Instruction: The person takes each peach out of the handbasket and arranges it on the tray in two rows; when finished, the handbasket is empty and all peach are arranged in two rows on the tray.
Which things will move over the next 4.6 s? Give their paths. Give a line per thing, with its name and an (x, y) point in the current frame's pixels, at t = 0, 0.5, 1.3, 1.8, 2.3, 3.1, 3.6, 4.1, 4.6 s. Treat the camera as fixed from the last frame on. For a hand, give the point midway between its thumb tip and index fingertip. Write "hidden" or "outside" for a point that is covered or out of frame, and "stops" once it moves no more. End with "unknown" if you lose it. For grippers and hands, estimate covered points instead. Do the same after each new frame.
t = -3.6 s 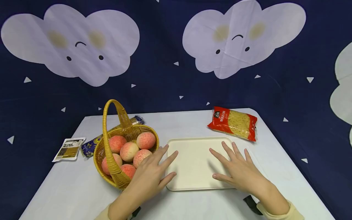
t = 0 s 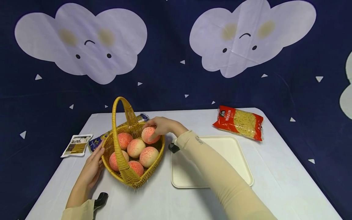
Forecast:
pink and cream peach: (150, 135) (150, 132) (167, 128) (181, 135) (183, 140) stops
right hand: (146, 135) (146, 131) (164, 128) (178, 133) (181, 138) (181, 140) (181, 139) (182, 140) (182, 135)

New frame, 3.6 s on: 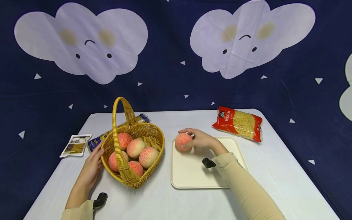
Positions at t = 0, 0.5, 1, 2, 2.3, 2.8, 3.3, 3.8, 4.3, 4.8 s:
right hand: (181, 140) (182, 140) (182, 136) (144, 126) (133, 128) (127, 138) (131, 144) (132, 146) (132, 146) (132, 144)

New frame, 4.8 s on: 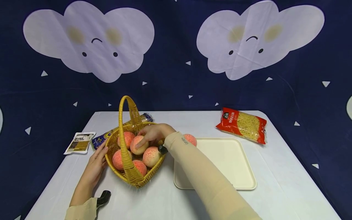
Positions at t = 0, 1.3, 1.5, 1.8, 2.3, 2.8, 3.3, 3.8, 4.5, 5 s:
pink and cream peach: (139, 145) (149, 132) (153, 131) (161, 129) (178, 126) (194, 127) (205, 131) (210, 137) (211, 142) (211, 144)
right hand: (136, 143) (147, 131) (151, 130) (159, 128) (177, 126) (194, 127) (205, 131) (210, 136) (212, 142) (211, 143)

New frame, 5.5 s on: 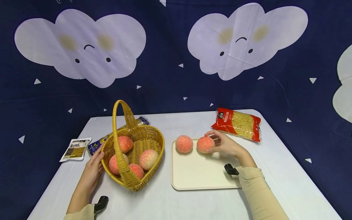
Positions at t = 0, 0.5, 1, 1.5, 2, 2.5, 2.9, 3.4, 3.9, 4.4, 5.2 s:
right hand: (207, 143) (208, 143) (208, 142) (207, 142) (208, 141) (208, 138) (207, 136) (207, 134) (191, 130) (159, 136) (140, 152)

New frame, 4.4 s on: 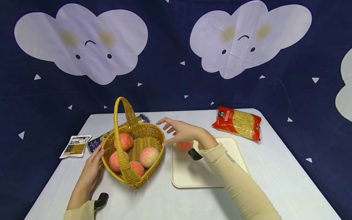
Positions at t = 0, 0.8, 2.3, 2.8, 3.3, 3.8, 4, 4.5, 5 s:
pink and cream peach: (150, 157) (150, 157) (148, 152) (147, 146) (150, 140) (162, 133) (174, 129) (200, 124) (219, 127)
right hand: (160, 134) (140, 150) (142, 154) (142, 147) (146, 141) (159, 133) (170, 129) (197, 124) (217, 127)

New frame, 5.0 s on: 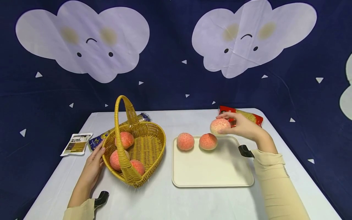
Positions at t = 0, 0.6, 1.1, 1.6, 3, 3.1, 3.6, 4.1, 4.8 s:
pink and cream peach: (221, 127) (228, 133) (231, 139) stops
right hand: (219, 127) (227, 132) (230, 136) (231, 138) (230, 138) (231, 138) (232, 138) (231, 137) (229, 118)

